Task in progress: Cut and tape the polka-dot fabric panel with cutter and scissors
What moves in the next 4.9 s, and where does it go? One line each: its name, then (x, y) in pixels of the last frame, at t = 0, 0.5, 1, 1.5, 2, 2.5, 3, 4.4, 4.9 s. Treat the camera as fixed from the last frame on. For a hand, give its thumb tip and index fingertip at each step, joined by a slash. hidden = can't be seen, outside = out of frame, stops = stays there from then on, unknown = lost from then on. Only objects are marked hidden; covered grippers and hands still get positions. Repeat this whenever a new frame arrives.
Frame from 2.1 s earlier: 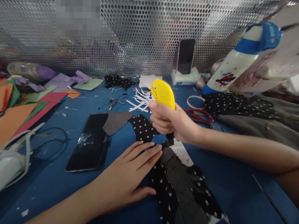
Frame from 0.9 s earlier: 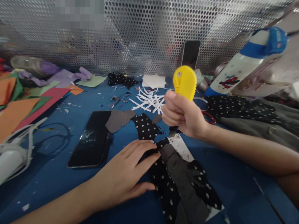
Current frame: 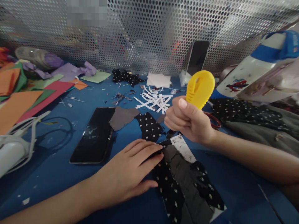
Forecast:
yellow utility knife: (186, 112) (184, 113) (181, 111) (184, 116) (214, 134) (195, 122) (207, 116) (198, 141) (201, 135)
left hand: (156, 184)/(164, 158) (155, 181)/(164, 158) (156, 183)/(164, 158) (155, 178)/(164, 159) (147, 168)/(161, 158) (148, 169)/(162, 157) (148, 168)/(163, 156) (146, 168)/(161, 157) (144, 166)/(161, 157)
right hand: (176, 100)/(189, 120) (173, 102)/(186, 120) (168, 110)/(174, 120) (173, 133)/(171, 127) (187, 143)/(182, 138) (179, 136)/(173, 132) (185, 129)/(180, 128) (176, 145)/(171, 144) (180, 142)/(172, 140)

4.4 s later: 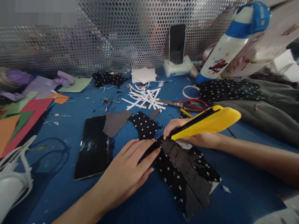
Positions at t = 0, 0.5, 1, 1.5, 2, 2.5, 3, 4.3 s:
yellow utility knife: (189, 129) (190, 124) (199, 139) (193, 129) (192, 126) (194, 128) (201, 172) (196, 112)
right hand: (171, 138)/(166, 138) (174, 135)/(167, 135) (175, 146)/(169, 145) (172, 138)/(166, 139) (174, 138)/(167, 137) (174, 139)/(167, 138) (180, 153)/(168, 150) (176, 131)/(173, 125)

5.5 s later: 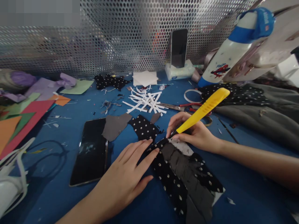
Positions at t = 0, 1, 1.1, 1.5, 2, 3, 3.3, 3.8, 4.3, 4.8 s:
yellow utility knife: (192, 120) (194, 127) (194, 127) (196, 129) (196, 130) (195, 134) (200, 126) (193, 126) (212, 138) (190, 131)
left hand: (147, 171)/(159, 152) (146, 170)/(159, 151) (146, 170)/(159, 151) (146, 170)/(158, 151) (146, 171)/(159, 152) (241, 104)/(240, 99) (230, 86)/(219, 115) (216, 86)/(207, 118) (231, 96)/(222, 122) (140, 146)/(150, 144)
right hand: (173, 139)/(172, 126) (174, 145)/(169, 128) (174, 146)/(169, 128) (174, 147)/(170, 130) (173, 146)/(172, 135) (172, 146)/(167, 141) (170, 138)/(165, 131) (162, 139)/(172, 137) unknown

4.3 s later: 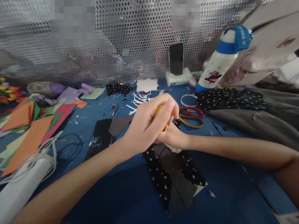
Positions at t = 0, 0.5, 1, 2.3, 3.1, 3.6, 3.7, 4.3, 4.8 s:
yellow utility knife: (163, 126) (165, 127) (162, 119) (165, 117) (178, 119) (219, 149) (222, 146) (232, 148) (232, 148)
polka-dot and gray fabric panel: (172, 172) (172, 172) (172, 172) (172, 172) (172, 172) (172, 172) (172, 172) (167, 178) (166, 177)
left hand: (176, 102)/(179, 119) (134, 139)/(142, 138) (139, 150)/(152, 147) (137, 152)/(153, 147) (136, 153)/(153, 148) (139, 149)/(153, 141) (140, 149)/(153, 141) (142, 149)/(156, 141) (142, 120)/(143, 116)

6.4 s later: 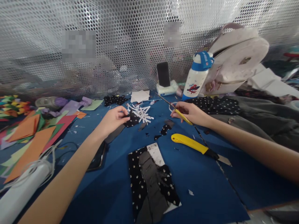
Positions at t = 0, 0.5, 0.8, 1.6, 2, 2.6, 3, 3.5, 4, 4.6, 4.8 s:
scissors with red and yellow handles: (175, 109) (176, 104) (171, 108) (163, 125) (157, 130) (158, 129) (158, 132) (158, 129) stops
black polka-dot fabric scrap: (131, 119) (133, 114) (135, 107) (128, 94) (129, 92) (130, 92) (131, 92) (135, 93) (137, 95) (141, 98) (142, 100)
left hand: (131, 118)/(127, 116) (133, 115)/(136, 107) (130, 110)/(134, 101) (128, 109)/(127, 88) (131, 113)/(135, 112) (132, 118)/(134, 119) (133, 116)/(133, 124) (133, 116)/(132, 121) (131, 117)/(133, 120) (134, 118)/(134, 126) (134, 119)/(136, 123)
right hand: (172, 116)/(175, 114) (174, 111)/(172, 116) (171, 113)/(169, 121) (162, 133)/(159, 137) (155, 138)/(156, 143) (157, 137)/(157, 145) (157, 140)/(157, 149) (159, 134)/(160, 149) (160, 135)/(165, 151) (160, 135)/(167, 149) (160, 135)/(169, 152)

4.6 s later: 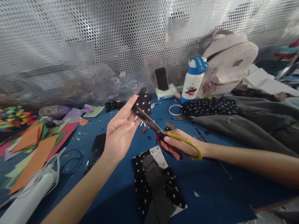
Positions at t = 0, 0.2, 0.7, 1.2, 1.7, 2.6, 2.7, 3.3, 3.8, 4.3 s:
black polka-dot fabric scrap: (143, 103) (144, 105) (143, 105) (139, 108) (140, 107) (137, 106) (139, 106) (141, 107) (141, 106) (133, 103)
left hand: (138, 123)/(138, 130) (137, 124)/(139, 127) (137, 122)/(138, 122) (132, 113)/(131, 100) (136, 116)/(134, 101) (131, 115)/(129, 97) (131, 116)/(130, 98) (135, 118)/(133, 99) (133, 117)/(132, 99) (128, 112)/(128, 100)
right hand: (162, 138)/(170, 151) (163, 137)/(172, 153) (163, 138)/(175, 155) (163, 144)/(173, 154) (168, 142)/(176, 155) (167, 147)/(176, 156) (167, 146)/(176, 156) (167, 145)/(175, 156) (166, 144)/(176, 154) (167, 144)/(178, 155)

